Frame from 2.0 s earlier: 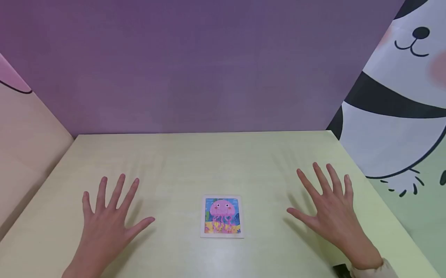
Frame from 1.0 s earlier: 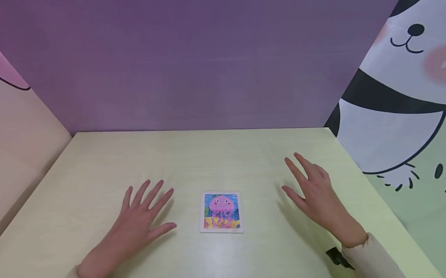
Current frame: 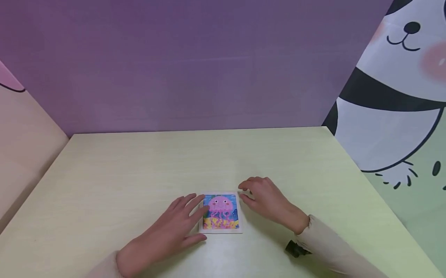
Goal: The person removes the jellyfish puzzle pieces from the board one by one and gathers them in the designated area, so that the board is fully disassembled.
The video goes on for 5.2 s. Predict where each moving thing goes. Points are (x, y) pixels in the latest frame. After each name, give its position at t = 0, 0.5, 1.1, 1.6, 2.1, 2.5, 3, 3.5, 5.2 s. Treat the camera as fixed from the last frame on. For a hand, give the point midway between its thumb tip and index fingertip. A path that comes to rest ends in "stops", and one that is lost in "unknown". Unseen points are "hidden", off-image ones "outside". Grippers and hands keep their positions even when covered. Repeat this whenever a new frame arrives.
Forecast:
left hand: (216, 219) (222, 220) (223, 220) (223, 221) (223, 222) (223, 222) (223, 221) (223, 222) (226, 219)
right hand: (248, 191) (242, 198) (241, 198) (243, 196) (242, 195) (244, 196) (242, 197) (243, 198) (241, 200)

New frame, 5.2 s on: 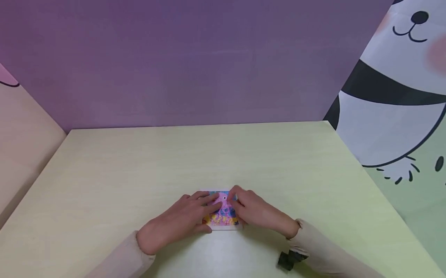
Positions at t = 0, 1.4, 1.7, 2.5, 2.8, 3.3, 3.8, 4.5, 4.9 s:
right hand: (240, 195) (233, 194) (239, 189) (236, 193) (235, 193) (236, 191) (240, 185) (241, 192) (241, 192)

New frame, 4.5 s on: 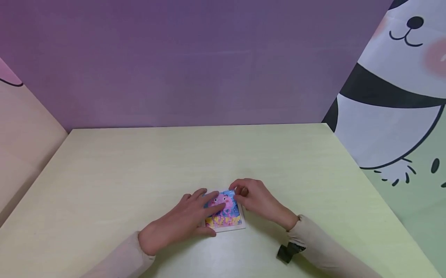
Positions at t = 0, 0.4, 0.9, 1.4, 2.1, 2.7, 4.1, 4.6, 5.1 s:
blue corner puzzle piece with pink tab: (231, 195) (230, 196) (243, 181) (260, 170) (281, 169) (282, 171) hidden (283, 172) (283, 172)
right hand: (240, 193) (240, 192) (252, 177) (269, 167) (289, 165) (291, 167) (275, 168) (256, 171) (239, 180)

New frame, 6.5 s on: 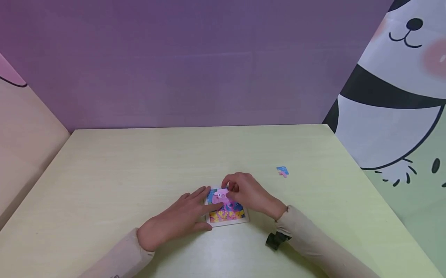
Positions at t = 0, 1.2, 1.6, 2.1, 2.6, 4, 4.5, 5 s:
pink puzzle piece with jellyfish eyes: (222, 193) (227, 184) (237, 176) (254, 168) (265, 171) stops
right hand: (233, 191) (241, 181) (250, 173) (266, 166) (276, 166) (269, 169) (244, 170) (224, 186)

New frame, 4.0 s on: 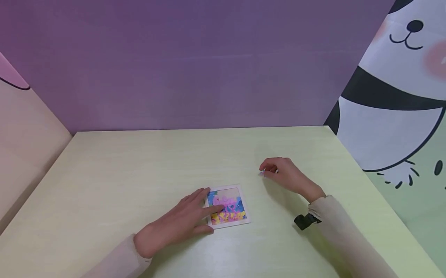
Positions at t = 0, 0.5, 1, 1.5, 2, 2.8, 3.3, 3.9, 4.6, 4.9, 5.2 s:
blue corner puzzle piece with pink edge: (213, 197) (213, 197) (213, 197) (211, 198) (212, 198) (212, 196) (211, 197) (212, 192) (219, 183) (223, 182) (229, 178)
right hand: (270, 171) (245, 172) (225, 188) (223, 193) (224, 194) (224, 192) (224, 192) (224, 187) (230, 180) (234, 179) (240, 176)

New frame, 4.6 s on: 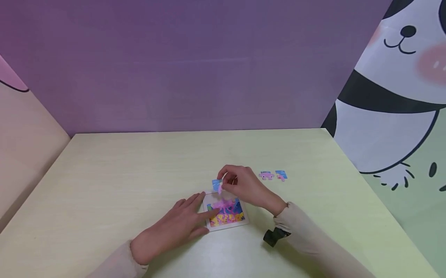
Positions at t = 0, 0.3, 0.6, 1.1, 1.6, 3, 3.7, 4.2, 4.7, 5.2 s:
blue corner puzzle piece with pink edge: (217, 185) (222, 184) (228, 180) (240, 172) (249, 169) (249, 177) stops
right hand: (228, 182) (233, 181) (238, 178) (250, 169) (259, 166) (261, 170) (254, 176) (244, 197) (241, 205) (242, 204)

